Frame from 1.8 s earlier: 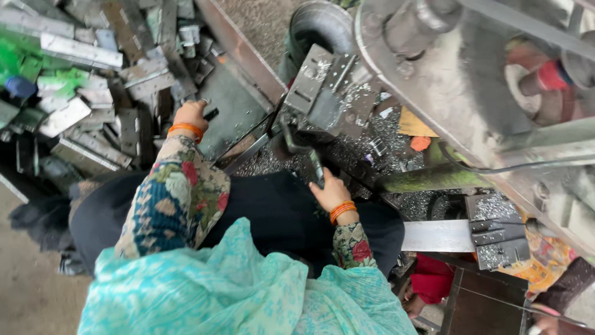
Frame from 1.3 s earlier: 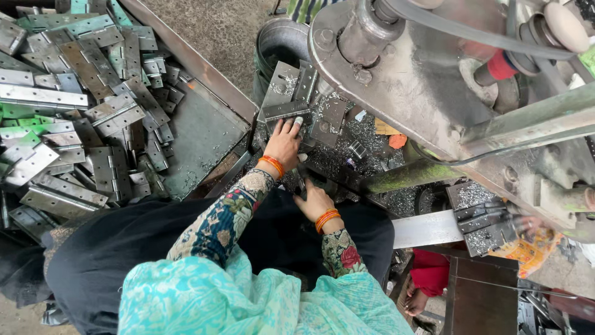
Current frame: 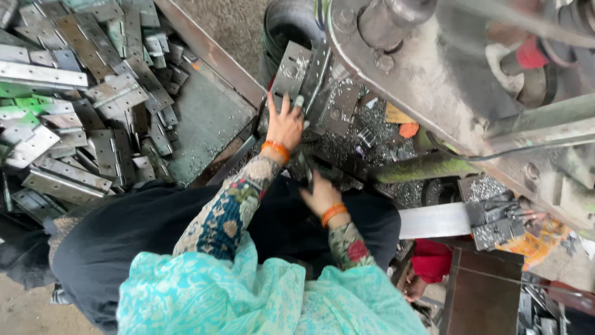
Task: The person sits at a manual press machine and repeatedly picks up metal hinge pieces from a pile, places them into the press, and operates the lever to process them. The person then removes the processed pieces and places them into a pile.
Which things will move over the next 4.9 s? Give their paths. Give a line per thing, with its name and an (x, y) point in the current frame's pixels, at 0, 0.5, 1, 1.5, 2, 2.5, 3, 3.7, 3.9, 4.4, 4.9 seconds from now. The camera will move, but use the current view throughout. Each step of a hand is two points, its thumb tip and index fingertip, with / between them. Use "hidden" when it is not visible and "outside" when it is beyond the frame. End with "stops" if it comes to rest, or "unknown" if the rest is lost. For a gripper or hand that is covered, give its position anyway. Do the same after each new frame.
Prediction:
dark metal press lever: (306, 173) (302, 176) (304, 185) (299, 185) (303, 171) (305, 171) (305, 176) (306, 172) (308, 172) (299, 185) (304, 174)
steel hinge: (311, 99) (314, 89) (324, 84) (322, 78) (311, 95) (299, 119) (322, 105) (307, 106) (310, 103) (311, 102) (309, 94)
left hand: (300, 121)/(298, 111) (304, 117)/(305, 109) (310, 114)/(310, 106) (310, 104)/(311, 95) (300, 124)/(298, 113) (291, 135)/(292, 126) (292, 111)/(284, 99) (304, 135)/(300, 118) (301, 133)/(299, 120) (298, 127)/(301, 117) (301, 117)/(300, 112)
right hand: (301, 188)/(314, 167) (300, 199)/(315, 177) (294, 203)/(309, 184) (294, 202)/(308, 183) (299, 186)/(311, 171) (303, 178)/(311, 163) (344, 122)/(351, 114) (301, 187)/(316, 159) (301, 189)/(317, 162) (292, 201)/(310, 177) (300, 190)/(313, 170)

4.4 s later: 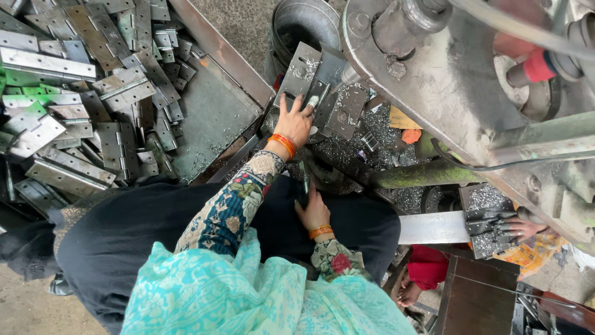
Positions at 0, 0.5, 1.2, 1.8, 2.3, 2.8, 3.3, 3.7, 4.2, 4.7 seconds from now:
dark metal press lever: (304, 183) (310, 172) (304, 182) (304, 184) (309, 161) (305, 157) (307, 158) (311, 163) (310, 163) (303, 180)
steel hinge: (320, 101) (318, 93) (326, 74) (331, 69) (327, 61) stops
steel hinge: (125, 89) (125, 89) (125, 89) (125, 89) (125, 89) (121, 79) (197, 83) (310, 90) (317, 95) (321, 97)
left hand: (305, 125)/(308, 116) (309, 116)/(307, 110) (314, 103)/(315, 97) (320, 101)/(317, 91) (252, 78)/(248, 71) (124, 84)/(124, 77) (197, 96)/(206, 80) (303, 89)/(302, 71) (309, 137)/(304, 118) (307, 121)/(307, 115)
right hand: (296, 199)/(315, 176) (305, 188)/(317, 169) (296, 195)/(314, 173) (297, 197)/(312, 175) (309, 179)/(319, 161) (304, 178)/(317, 156) (304, 180)/(318, 157) (304, 181)/(320, 157) (304, 179)/(318, 158) (292, 197)/(309, 175)

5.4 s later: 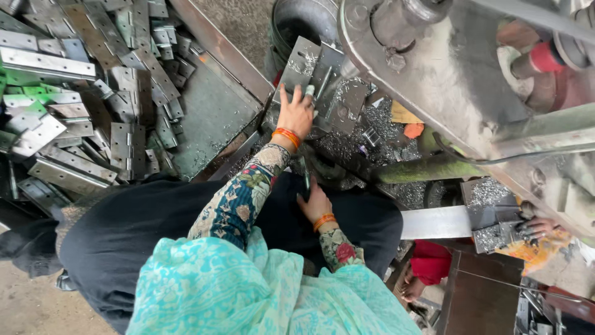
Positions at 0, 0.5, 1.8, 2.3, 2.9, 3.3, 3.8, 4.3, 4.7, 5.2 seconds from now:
steel hinge: (321, 87) (328, 81) (330, 75) (317, 94) (304, 134) (335, 113) (309, 111) (316, 105) (321, 102) (321, 94)
left hand: (313, 114)/(310, 107) (316, 107)/(316, 102) (317, 102)/(318, 94) (306, 127)/(306, 108) (298, 138)/(300, 130) (304, 107)/(299, 94) (305, 137)/(301, 122) (304, 131)/(304, 120) (308, 121)/(307, 113) (309, 118)/(308, 112)
right hand: (299, 199)/(315, 177) (299, 193)/(313, 173) (298, 198)/(313, 180) (302, 188)/(316, 169) (308, 172)/(318, 155) (350, 133)/(357, 126) (310, 158)/(319, 136) (301, 200)/(317, 175) stops

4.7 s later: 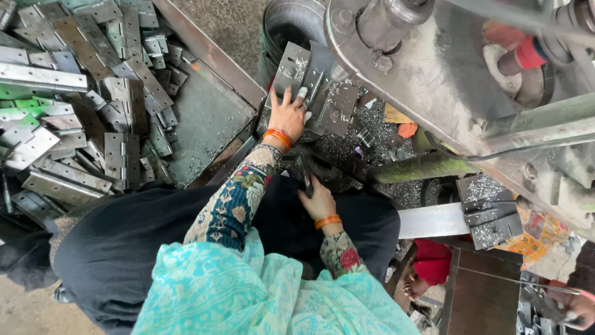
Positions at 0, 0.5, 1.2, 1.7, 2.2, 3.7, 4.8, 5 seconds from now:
dark metal press lever: (306, 177) (305, 173) (301, 179) (306, 170) (302, 166) (296, 157) (302, 159) (302, 159)
steel hinge: (313, 95) (313, 87) (318, 73) (315, 70) (313, 59) stops
steel hinge: hidden hidden hidden hidden hidden (169, 107) (296, 82) (304, 92)
left hand: (301, 115)/(300, 107) (302, 112)/(301, 105) (310, 99)/(309, 93) (306, 104)/(304, 98) (290, 90)/(286, 79) (182, 111)/(183, 109) (291, 100)/(284, 82) (311, 137)/(307, 114)
right hand: (297, 191)/(311, 170) (295, 193)/(310, 171) (293, 193)/(309, 173) (301, 184)/(312, 165) (299, 181)/(310, 162) (297, 174)/(308, 154) stops

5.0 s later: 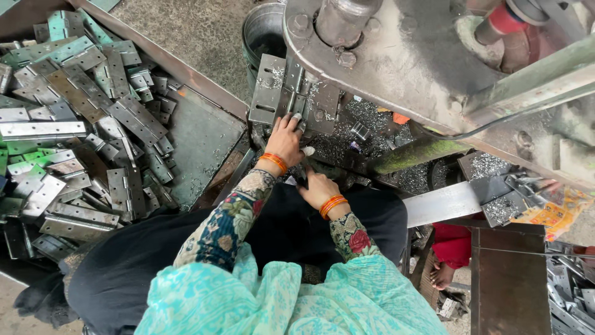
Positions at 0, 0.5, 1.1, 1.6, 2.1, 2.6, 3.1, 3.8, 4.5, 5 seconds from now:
dark metal press lever: (300, 175) (299, 173) (300, 182) (300, 187) (297, 195) (299, 186) (297, 184) (294, 179) (294, 178) (297, 190)
steel hinge: (293, 110) (292, 107) (293, 109) (296, 98) (297, 90) (293, 91) (290, 82) (276, 135) (287, 129) (290, 114)
left hand: (306, 152)/(300, 130) (290, 146)/(291, 141) (287, 137)/(287, 127) (289, 126)/(288, 120) (296, 116)/(295, 111) (294, 116)/(287, 111) (288, 115)/(287, 104) (276, 148)/(276, 140) (277, 134)/(269, 115) (287, 144)/(282, 133)
right hand: (299, 188)/(309, 165) (297, 190)/(310, 166) (297, 201)/(308, 177) (293, 208)/(306, 186) (292, 208)/(304, 184) (296, 201)/(306, 179) (292, 202)/(304, 182) (293, 188)/(302, 174) (294, 156)/(292, 140) (292, 212)/(306, 184)

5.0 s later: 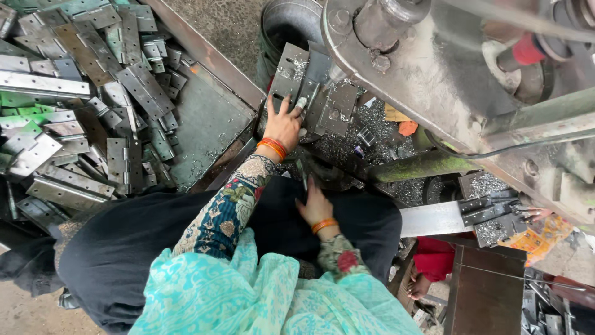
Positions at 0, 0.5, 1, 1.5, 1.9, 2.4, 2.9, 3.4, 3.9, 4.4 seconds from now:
dark metal press lever: (304, 179) (307, 173) (309, 169) (307, 175) (301, 184) (304, 165) (302, 164) (303, 165) (308, 170) (309, 167)
steel hinge: (309, 102) (309, 97) (315, 81) (315, 76) (319, 72) (317, 67) stops
steel hinge: (146, 90) (146, 90) (146, 90) (146, 90) (146, 90) (146, 90) (138, 86) (203, 106) (295, 100) (308, 103)
left hand: (301, 132)/(297, 120) (300, 119)/(298, 112) (310, 107)/(306, 99) (311, 109)/(307, 100) (311, 101)/(308, 92) (221, 104)/(217, 91) (165, 108)/(146, 101) (211, 109)/(196, 101) (298, 143)/(304, 128) (304, 139)/(303, 133)
right hand: (296, 200)/(313, 174) (303, 189)/(313, 167) (304, 182)/(315, 164) (300, 189)/(314, 167) (294, 196)/(309, 177) (304, 182)/(313, 165) (302, 181)/(311, 162) (302, 181)/(312, 164) (304, 183)/(316, 164) (304, 181)/(318, 159)

